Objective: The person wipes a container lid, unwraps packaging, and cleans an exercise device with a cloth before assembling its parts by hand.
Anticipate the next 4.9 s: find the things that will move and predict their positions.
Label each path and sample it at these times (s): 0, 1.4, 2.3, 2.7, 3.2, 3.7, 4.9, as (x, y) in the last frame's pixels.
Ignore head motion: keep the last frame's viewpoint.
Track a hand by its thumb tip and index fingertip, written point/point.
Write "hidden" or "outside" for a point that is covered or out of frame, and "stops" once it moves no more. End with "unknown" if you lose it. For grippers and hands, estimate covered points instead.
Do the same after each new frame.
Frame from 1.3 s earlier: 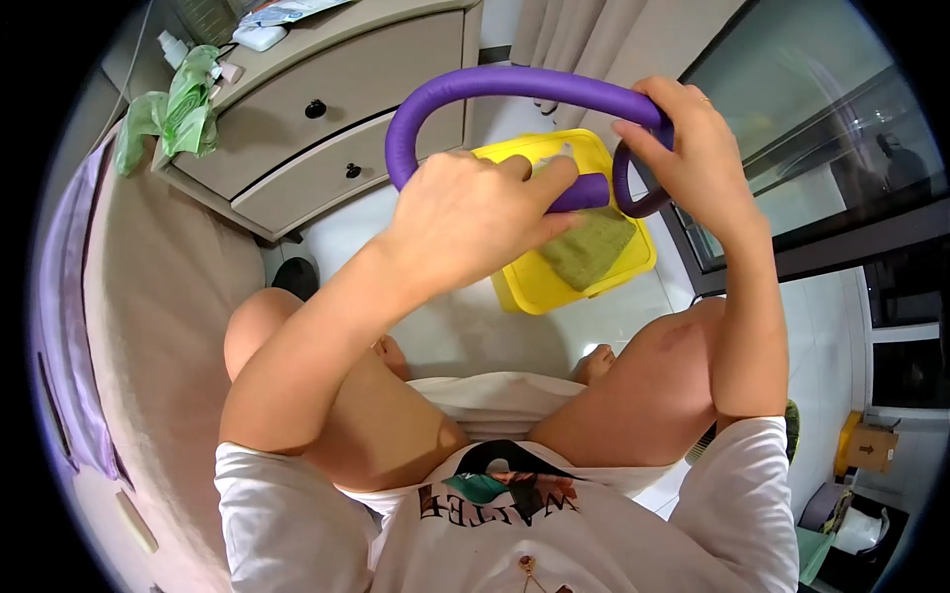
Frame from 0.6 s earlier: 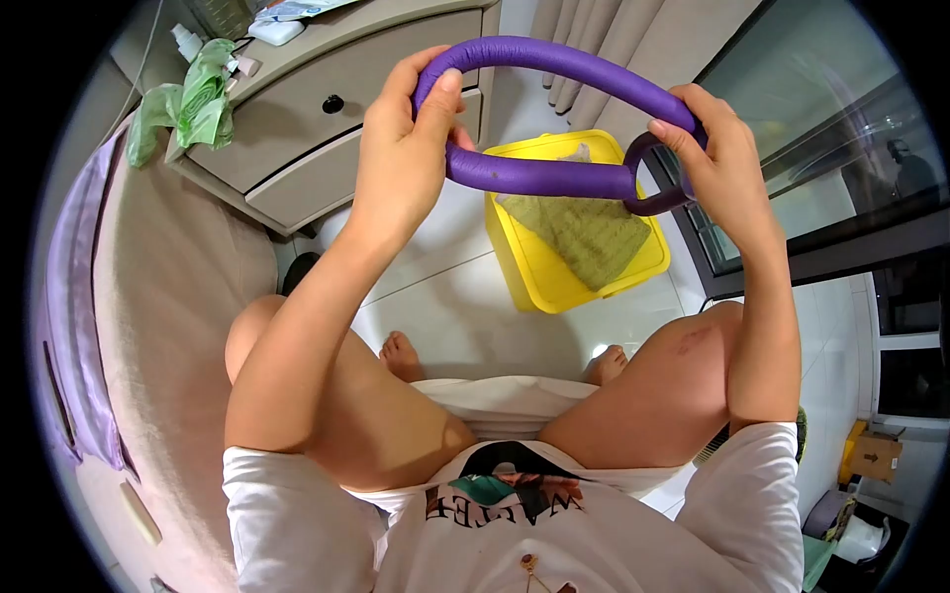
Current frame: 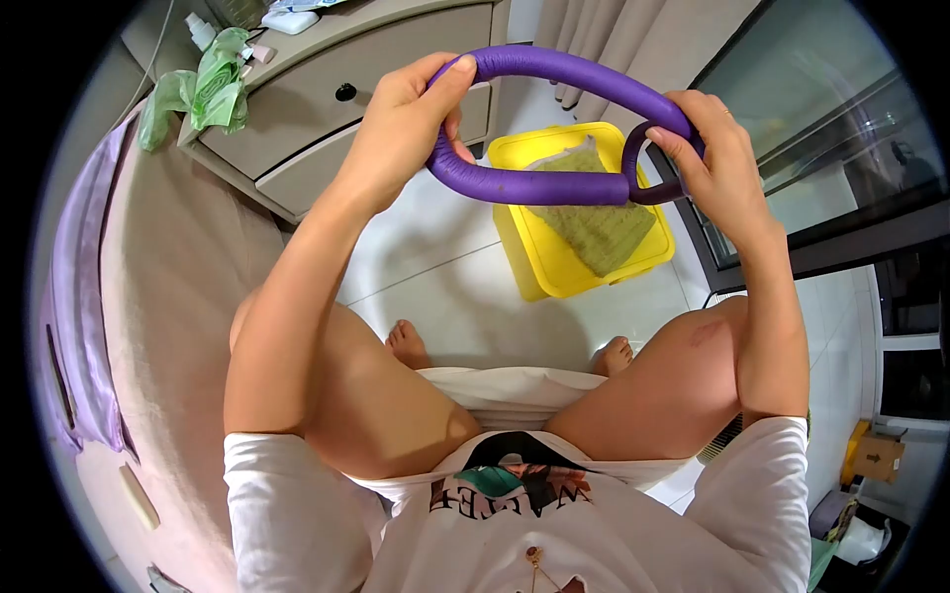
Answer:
purple foam thigh exerciser: (586, 76) (607, 61) (618, 65) (619, 67) (628, 78) stops
left hand: (473, 64)/(484, 83) (480, 36)/(486, 63) (481, 37)/(483, 66) (482, 39)/(486, 68) (507, 40)/(508, 69) (506, 40)/(510, 67) (498, 43)/(502, 72)
right hand: (655, 130)/(664, 109) (566, 183)/(540, 159) (549, 175)/(543, 159) (538, 172)/(550, 157) (540, 178)/(547, 173) (551, 177)/(560, 175) (545, 181)/(553, 178)

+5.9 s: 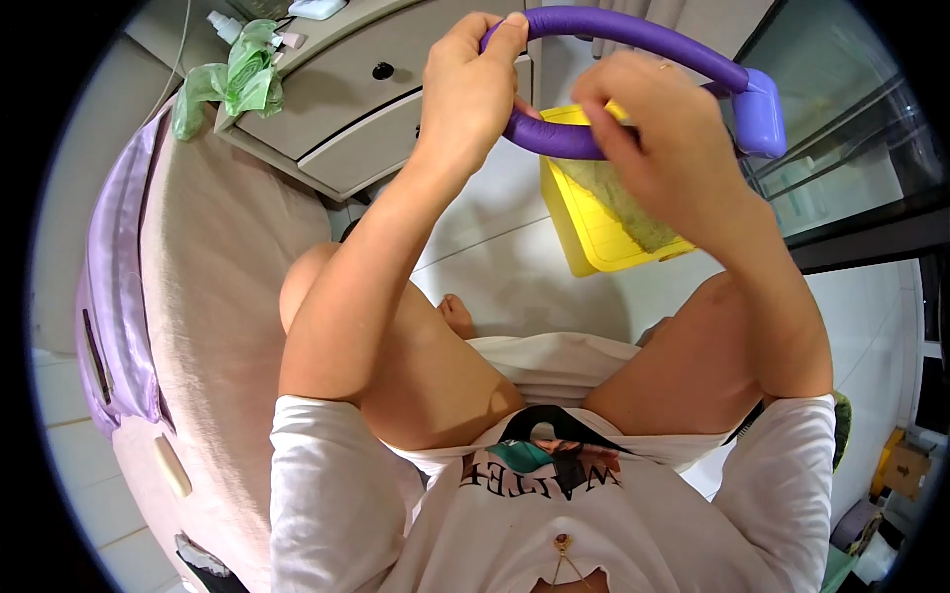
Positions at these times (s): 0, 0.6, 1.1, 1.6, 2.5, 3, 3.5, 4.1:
purple foam thigh exerciser: (647, 36) (637, 32) (631, 38) (625, 36) (615, 28) (622, 26) (615, 26) (626, 18)
left hand: (511, 16)/(521, 46) (506, 31)/(516, 47) (522, 32)/(525, 53) (510, 29)/(516, 59) (507, 23)/(513, 57) (511, 20)/(514, 54) (501, 16)/(504, 49) (493, 14)/(498, 37)
right hand: (589, 115)/(589, 111) (582, 125)/(571, 108) (552, 142)/(549, 124) (547, 136)/(553, 128) (542, 138)/(537, 127) (547, 84)/(557, 84) (515, 117)/(532, 102) (564, 271)/(563, 255)

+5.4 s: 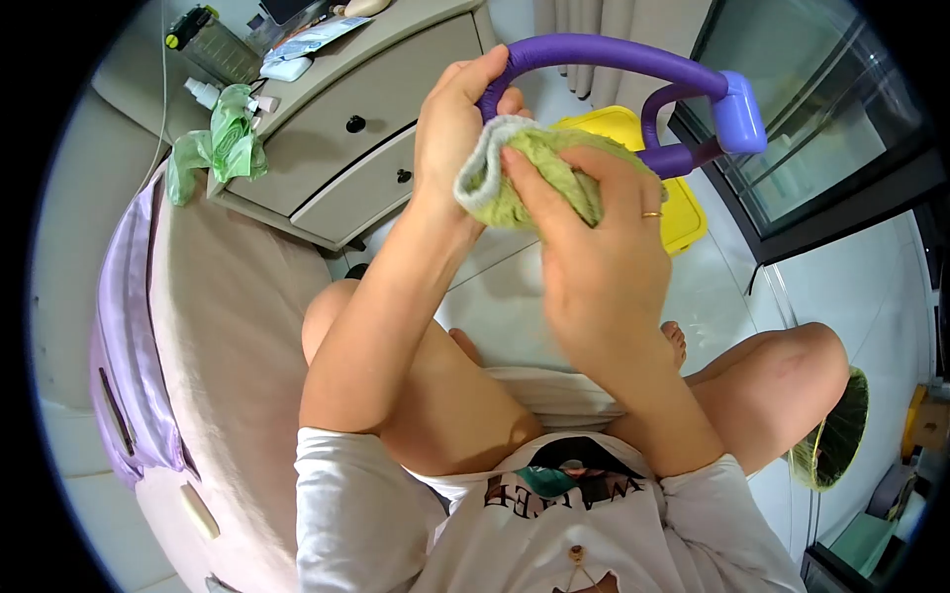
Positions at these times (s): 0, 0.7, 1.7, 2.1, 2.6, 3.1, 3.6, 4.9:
purple foam thigh exerciser: (626, 55) (633, 51) (619, 56) (601, 43) (600, 45) (609, 50) hidden (600, 53)
green cleaning cloth: (542, 175) (582, 181) (625, 178) (641, 179) (602, 178) (551, 199) (668, 195) (595, 199)
left hand: (485, 48)/(486, 108) (492, 46)/(488, 93) (499, 52)/(495, 89) (471, 51)/(475, 86) (471, 60)/(477, 93) (478, 64)/(484, 102) unknown
right hand: (554, 230)/(515, 164) (588, 235)/(534, 169) (652, 229)/(630, 150) (660, 215)/(648, 153) (613, 218)/(600, 162) (558, 242)/(536, 179) (684, 204)/(698, 152) (608, 223)/(615, 164)

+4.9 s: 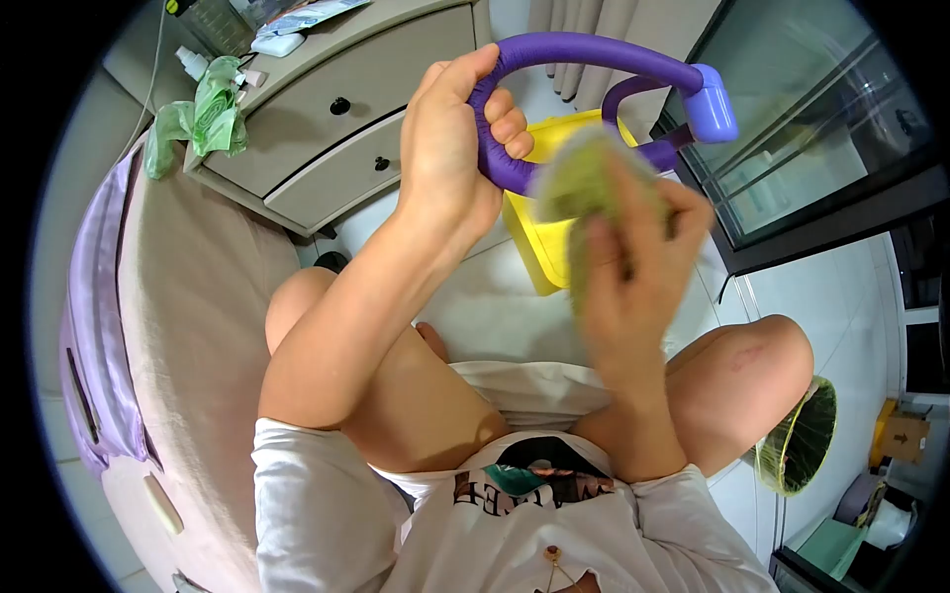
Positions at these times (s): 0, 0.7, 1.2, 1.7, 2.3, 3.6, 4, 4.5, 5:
purple foam thigh exerciser: (604, 52) (618, 63) (619, 57) (620, 54) (613, 53) (610, 75) (605, 77) (586, 79) (583, 84)
green cleaning cloth: (586, 193) (552, 219) (663, 212) (590, 189) (590, 248) (554, 274) (603, 217) (623, 215) (590, 208)
left hand: (479, 56)/(482, 91) (503, 59)/(499, 103) (487, 55)/(483, 77) (482, 55)/(486, 77) (467, 59)/(472, 103) (460, 65)/(499, 93) (483, 63)/(513, 90) (486, 64)/(479, 100) (491, 71)/(486, 110)
right hand: (596, 219)/(608, 160) (537, 241)/(557, 185) (680, 184)/(693, 165) (568, 212)/(597, 158) (673, 192)/(605, 153) (628, 220)/(565, 187) (577, 239)/(607, 187) (616, 206)/(635, 175) (575, 206)/(595, 179)

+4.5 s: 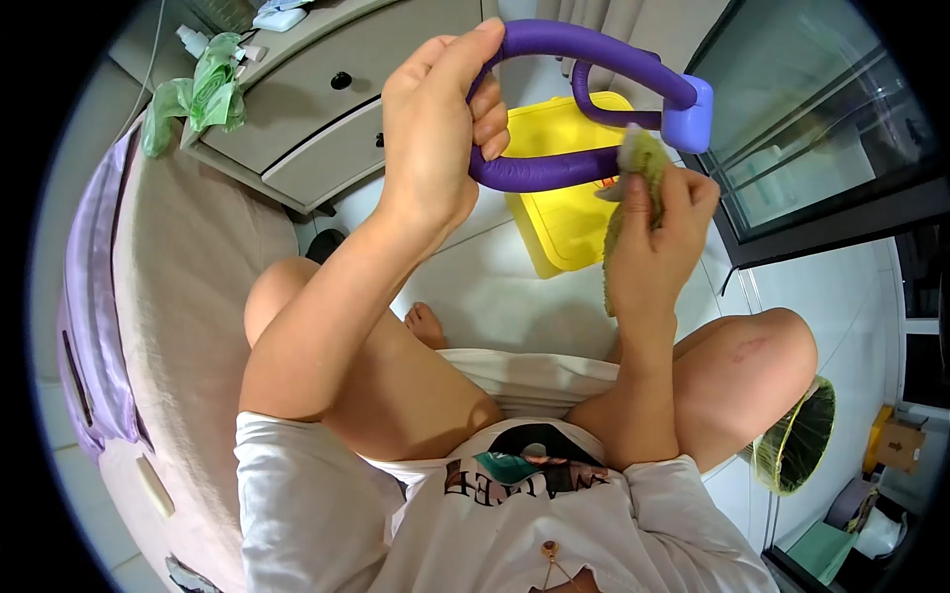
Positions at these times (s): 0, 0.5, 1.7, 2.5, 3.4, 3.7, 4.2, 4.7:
purple foam thigh exerciser: (597, 49) (593, 54) (601, 73) (632, 77) (640, 142) (610, 155) (638, 131) (621, 127)
green cleaning cloth: (632, 193) (597, 184) (581, 231) (628, 202) stops
left hand: (491, 30)/(483, 67) (496, 37)/(489, 77) (480, 55)/(485, 80) (436, 27)/(466, 61) (615, 161)/(616, 189) (599, 166)/(588, 194) (623, 141)/(600, 161) (573, 142)/(562, 140)
right hand: (624, 185)/(645, 155) (581, 184)/(603, 158) (621, 168)/(604, 149) (749, 142)/(689, 117) (691, 106)/(679, 34) (661, 133)/(658, 73) (706, 105)/(700, 68) (720, 126)/(703, 76)

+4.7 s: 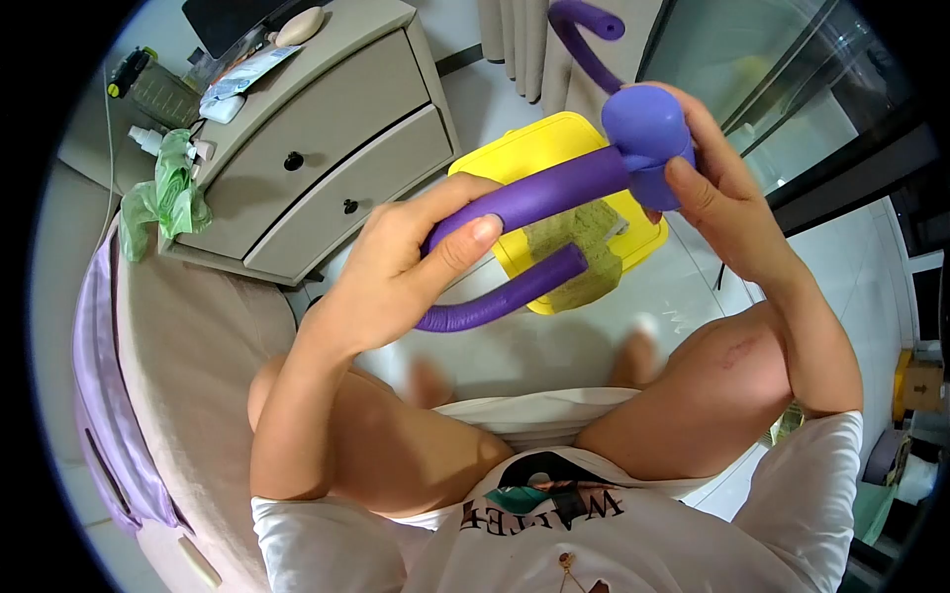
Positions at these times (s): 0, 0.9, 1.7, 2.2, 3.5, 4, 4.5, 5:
purple foam thigh exerciser: (557, 188) (565, 177) (560, 206) (577, 188) (493, 64) (562, 76) (545, 203) (569, 246)
left hand: (504, 226)/(502, 211) (513, 228)/(504, 198) (546, 226)/(531, 222) (567, 205)/(550, 201) (411, 26)/outside (553, 412)/(584, 331) (497, 248)/(476, 195) (536, 278)/(509, 244)
right hand: (667, 161)/(644, 96) (673, 152)/(647, 110) (617, 206)/(615, 122) (645, 178)/(640, 97) (584, 249)/(579, 87) (675, 156)/(671, 42) (630, 224)/(622, 105) (631, 231)/(620, 180)

